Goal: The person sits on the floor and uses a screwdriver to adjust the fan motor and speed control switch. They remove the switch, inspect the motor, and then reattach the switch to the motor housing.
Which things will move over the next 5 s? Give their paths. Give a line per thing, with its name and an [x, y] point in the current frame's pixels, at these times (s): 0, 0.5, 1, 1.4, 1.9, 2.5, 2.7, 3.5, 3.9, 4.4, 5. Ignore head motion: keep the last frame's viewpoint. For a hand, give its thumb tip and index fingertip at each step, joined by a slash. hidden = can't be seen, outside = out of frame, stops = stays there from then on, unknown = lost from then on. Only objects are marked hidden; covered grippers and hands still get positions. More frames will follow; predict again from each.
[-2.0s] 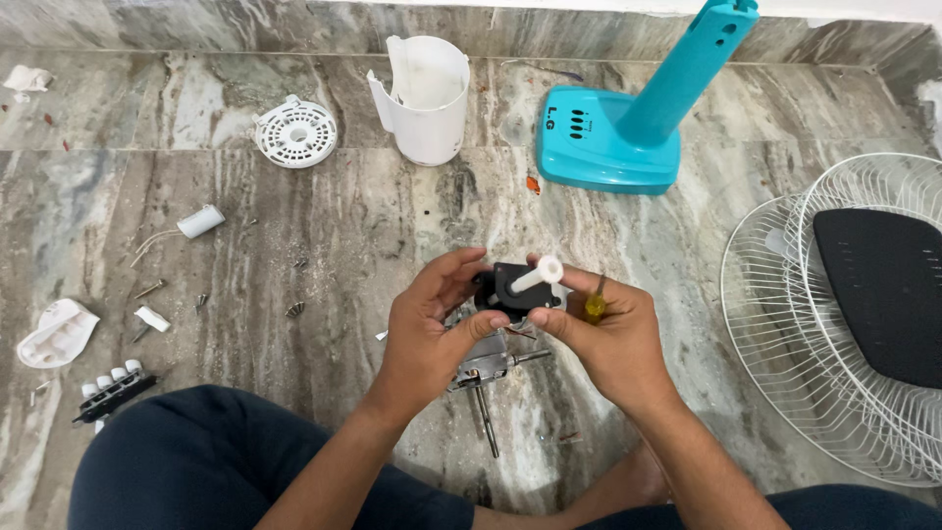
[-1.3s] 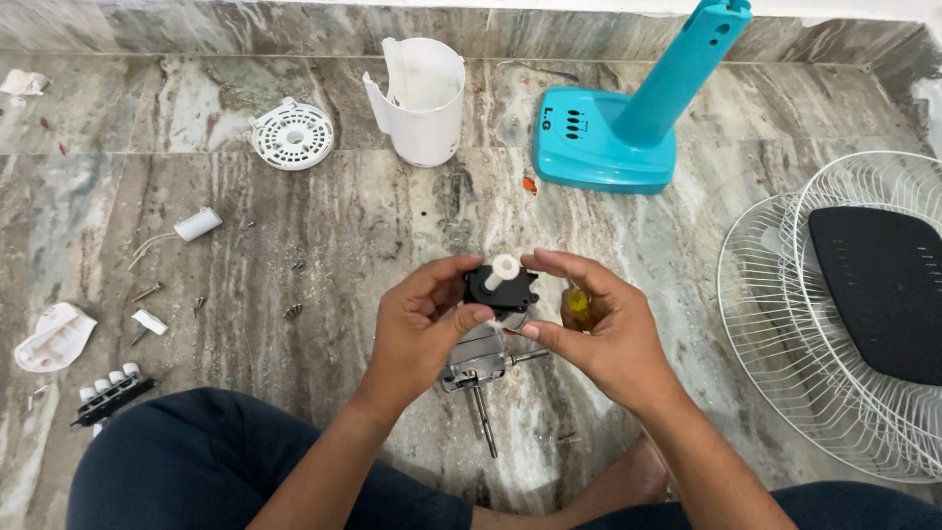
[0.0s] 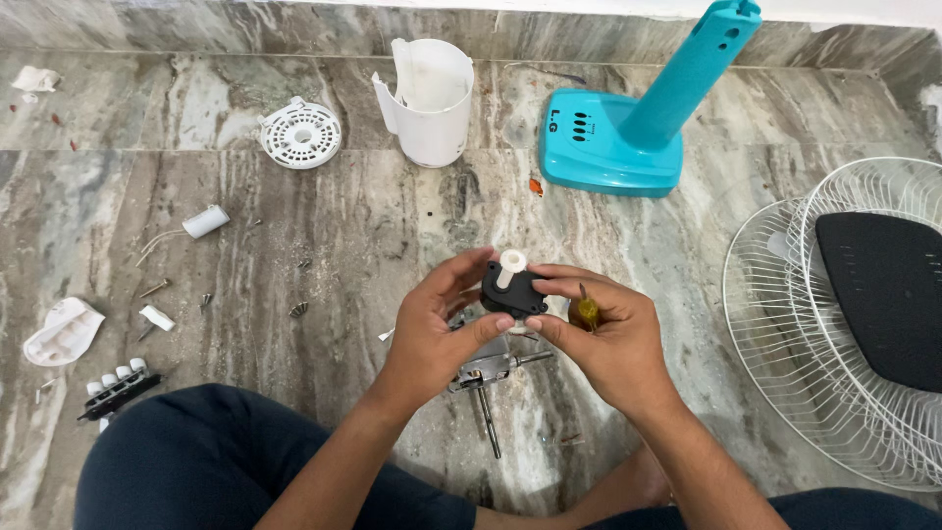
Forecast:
yellow screwdriver: [586, 308] [566, 308] [567, 311] [569, 309] [551, 316] [593, 299] [589, 299] [570, 312] [560, 318] stops
left hand: [509, 321]/[490, 252] [506, 322]/[499, 265] [513, 332]/[507, 270] [507, 329]/[503, 270] [497, 318]/[492, 263] stops
right hand: [535, 322]/[535, 288] [527, 329]/[527, 277] [532, 330]/[530, 281] [536, 331]/[536, 285] [509, 356]/[535, 258] [549, 311]/[572, 230] [547, 309]/[574, 226] [537, 317]/[553, 235] [531, 331]/[541, 238] [529, 336]/[534, 245] [531, 335]/[548, 240]

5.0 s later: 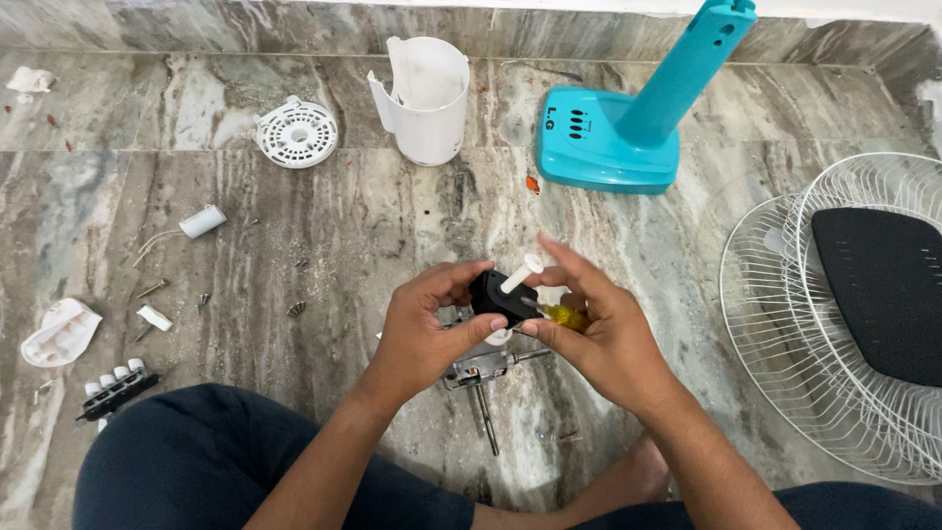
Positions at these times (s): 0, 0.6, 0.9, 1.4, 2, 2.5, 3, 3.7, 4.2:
black gearbox with white knob: [505, 297] [504, 300] [504, 298] [505, 299] [519, 292] [564, 270] [657, 278] [664, 272] hidden
yellow screwdriver: [558, 314] [555, 316] [570, 306] [575, 300] [578, 284] [631, 266] [704, 278] [696, 282] [704, 265]
left hand: [499, 323]/[491, 267] [493, 317]/[494, 263] [492, 311]/[492, 269] [495, 315]/[490, 272] [504, 314]/[495, 263] [511, 318]/[505, 269] [614, 296]/[615, 268] [640, 271]/[637, 257] [511, 309]/[507, 283]
right hand: [528, 334]/[545, 239] [528, 336]/[537, 245] [540, 311]/[551, 230] [533, 316]/[526, 290] [534, 316]/[535, 280] [579, 289]/[582, 261] [663, 272]/[669, 283] [668, 270]/[666, 287] [673, 264]/[677, 260]

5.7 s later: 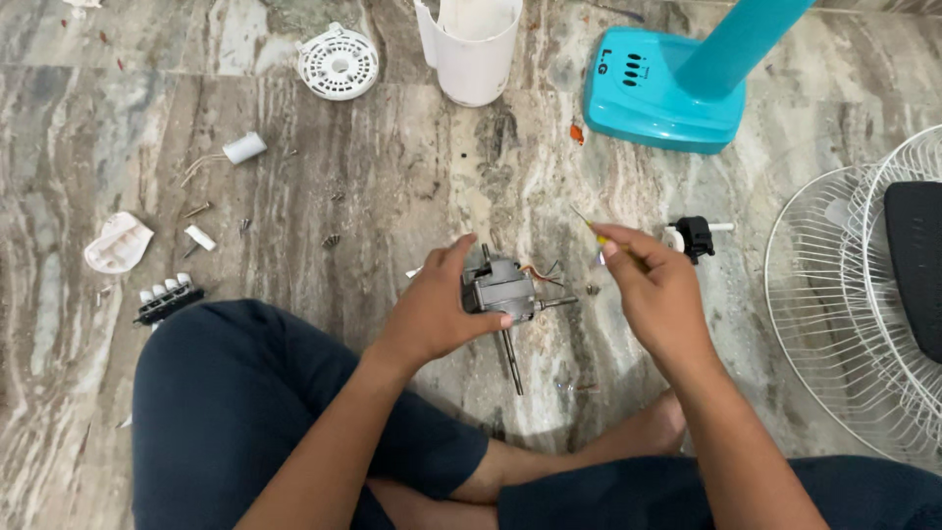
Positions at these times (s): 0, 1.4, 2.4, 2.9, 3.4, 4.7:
yellow screwdriver: [601, 238] [574, 245] [567, 253] [639, 244] [594, 251] [677, 245]
grey metal fan motor: [499, 290] [500, 246] [488, 257] [522, 285] [501, 272] [462, 245]
left hand: [504, 332]/[469, 243] [508, 290]/[480, 225] [520, 300]/[491, 209] [528, 326]/[537, 243] [508, 317]/[512, 230] [468, 258]/[456, 197]
right hand: [604, 254]/[596, 237] [556, 273]/[558, 229] [557, 275]/[552, 243] [649, 238]/[641, 230] [589, 249]/[592, 238] [682, 224]/[703, 210]

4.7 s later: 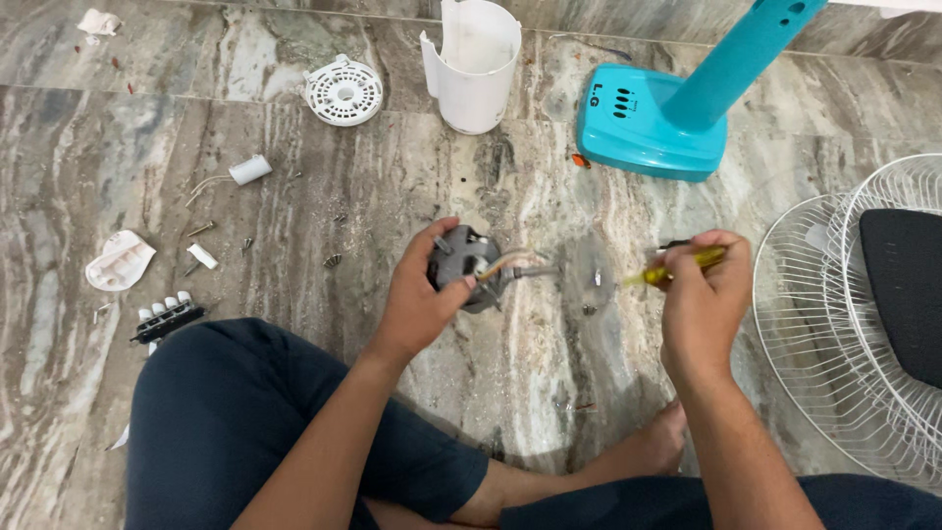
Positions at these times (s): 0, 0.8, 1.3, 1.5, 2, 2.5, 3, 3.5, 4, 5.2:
yellow screwdriver: [670, 269] [563, 347] [584, 305] [580, 302] [583, 303] [583, 305] [537, 332] [585, 391] [586, 392] [550, 326]
grey metal fan motor: [465, 268] [492, 296] [491, 304] [492, 305] [491, 293] [495, 291] [493, 284] stops
left hand: [470, 280]/[458, 222] [485, 281]/[476, 260] [479, 283]/[473, 266] [480, 282]/[474, 268] [487, 278]/[469, 258] [508, 331]/[482, 239] [506, 310]/[472, 241] [506, 312]/[469, 240] [505, 313]/[467, 242] [503, 305]/[469, 240]
right hand: [673, 249]/[693, 237] [535, 297]/[529, 295] [553, 301]/[559, 298] [554, 296]/[554, 301] [556, 297]/[557, 306] [556, 295]/[560, 308] [507, 334]/[512, 337] [513, 327]/[516, 354] [510, 338]/[516, 354] [518, 330]/[523, 340]

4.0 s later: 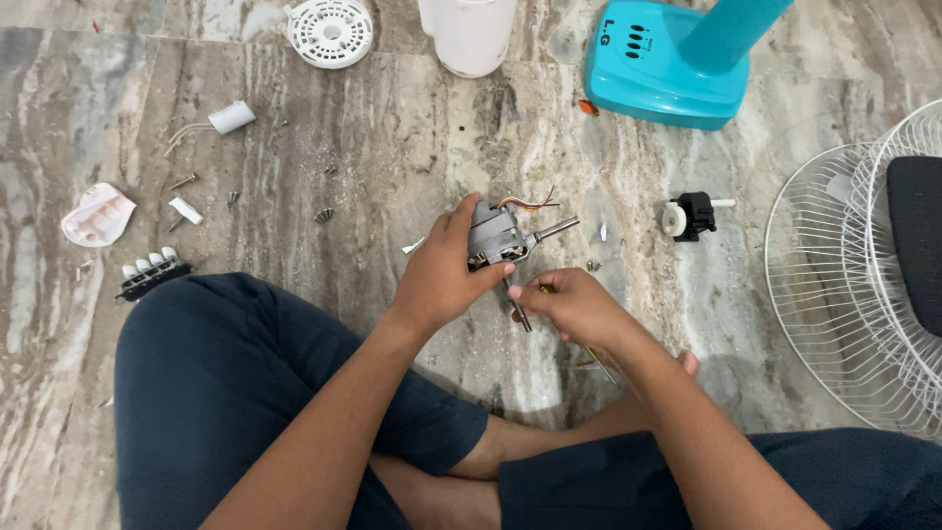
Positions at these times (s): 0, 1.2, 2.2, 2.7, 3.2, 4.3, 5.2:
yellow screwdriver: [592, 350] [557, 283] [599, 340] [591, 346] [592, 337] [621, 332] [645, 329]
left hand: [510, 269]/[470, 193] [508, 261]/[472, 190] [503, 250]/[470, 185] [503, 247]/[470, 186] [503, 249]/[472, 185] [494, 259]/[472, 186] [494, 260]/[474, 186]
right hand: [515, 295]/[520, 311] [523, 287]/[528, 297] [530, 279]/[532, 299] [525, 272]/[518, 307] [539, 261]/[529, 300] [550, 266]/[547, 282] [565, 267]/[563, 270]

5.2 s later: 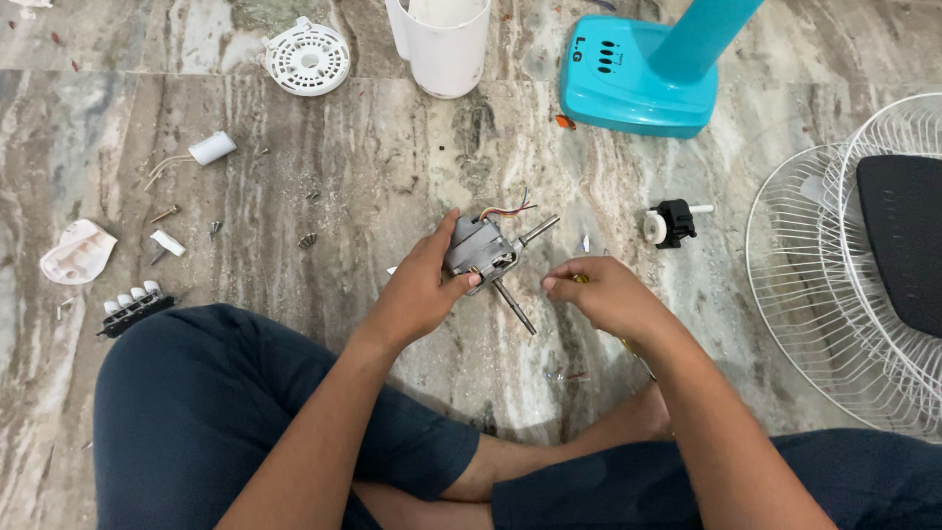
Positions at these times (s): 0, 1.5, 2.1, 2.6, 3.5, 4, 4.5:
yellow screwdriver: [626, 342] [595, 357] [557, 292] [611, 346] [572, 352] [630, 330] [583, 352]
right hand: [544, 284]/[543, 287] [517, 311]/[519, 314] [516, 306]/[510, 299] [540, 292]/[534, 289] [515, 299]/[506, 322] [570, 253]/[565, 273] [515, 294]/[513, 314]

